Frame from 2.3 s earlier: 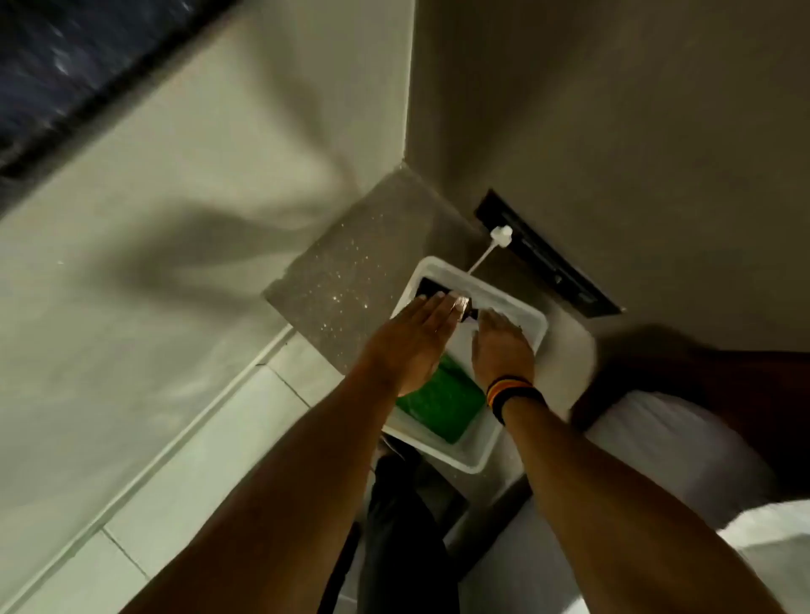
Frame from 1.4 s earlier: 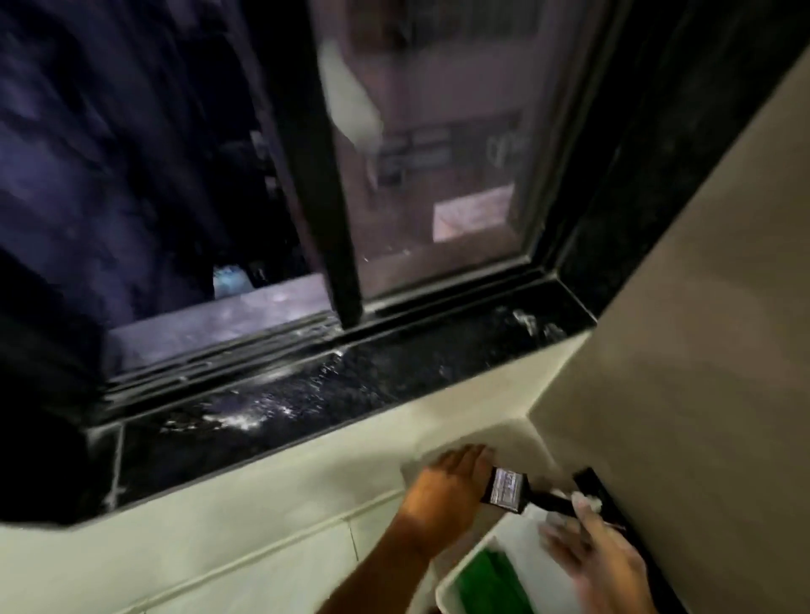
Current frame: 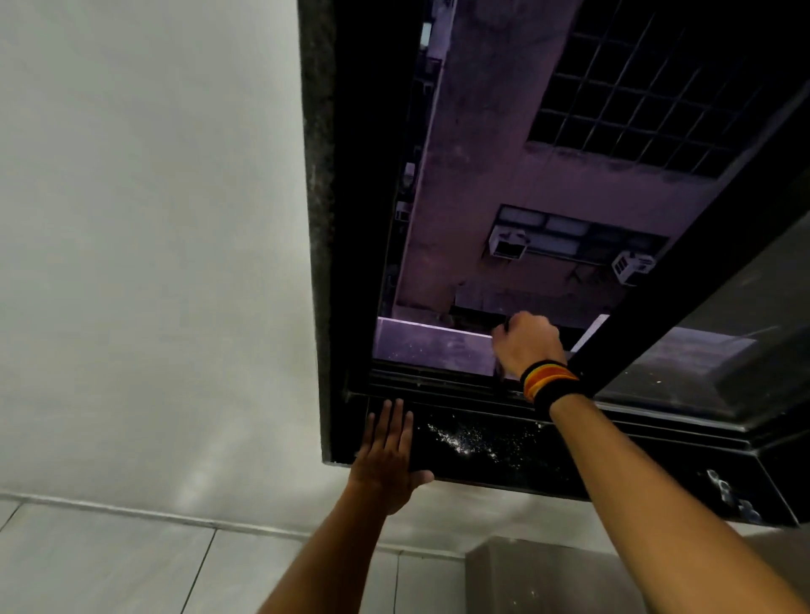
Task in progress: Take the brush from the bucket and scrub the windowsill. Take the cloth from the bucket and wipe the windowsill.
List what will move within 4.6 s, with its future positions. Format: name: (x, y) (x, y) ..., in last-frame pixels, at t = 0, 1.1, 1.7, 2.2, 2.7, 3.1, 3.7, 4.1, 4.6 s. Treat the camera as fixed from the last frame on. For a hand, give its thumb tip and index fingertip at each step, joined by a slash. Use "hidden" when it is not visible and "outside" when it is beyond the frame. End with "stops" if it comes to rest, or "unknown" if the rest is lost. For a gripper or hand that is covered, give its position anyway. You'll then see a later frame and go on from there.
black paintbrush with metal band: (502, 358) (552, 450) stops
green cloth: outside outside outside outside outside (558, 364) (413, 376) (397, 380) (694, 511)
left hand: (433, 476)/(401, 433) (561, 501)/(553, 448) outside outside (585, 584)/(615, 574) (444, 465)/(410, 405) (434, 468)/(395, 401) (425, 468)/(392, 409) (505, 463)/(508, 426)
right hand: (497, 328)/(507, 348) (606, 470)/(597, 470) outside outside outside (563, 417)/(568, 375) (444, 402)/(435, 388) (401, 404)/(400, 368) (716, 541)/(705, 515)

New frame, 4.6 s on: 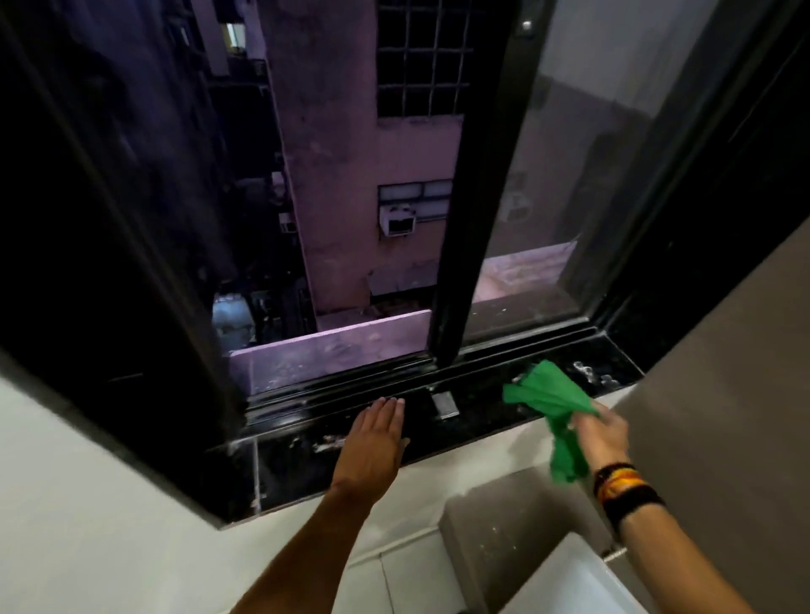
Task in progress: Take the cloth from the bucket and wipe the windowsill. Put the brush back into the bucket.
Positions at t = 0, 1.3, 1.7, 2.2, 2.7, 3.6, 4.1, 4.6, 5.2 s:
black paintbrush with metal band: (444, 404) (458, 386) (555, 365) (555, 362) (555, 362) (555, 362) (555, 362) (555, 362) (626, 561)
green cloth: (557, 408) (441, 451) (441, 433) (342, 451) (295, 494) outside outside outside outside
left hand: (404, 440)/(398, 403) (437, 392)/(430, 390) (437, 476)/(453, 402) (344, 513)/(332, 418) (256, 536)/(258, 489) (538, 612)/(549, 602) outside/(550, 600) (537, 377)/(542, 350) (597, 535)/(591, 537)
right hand: (578, 425)/(567, 406) (473, 374)/(466, 380) (540, 374)/(539, 375) (366, 495)/(348, 423) (336, 497)/(279, 471) outside outside (589, 377)/(575, 349) (660, 591)/(647, 576)

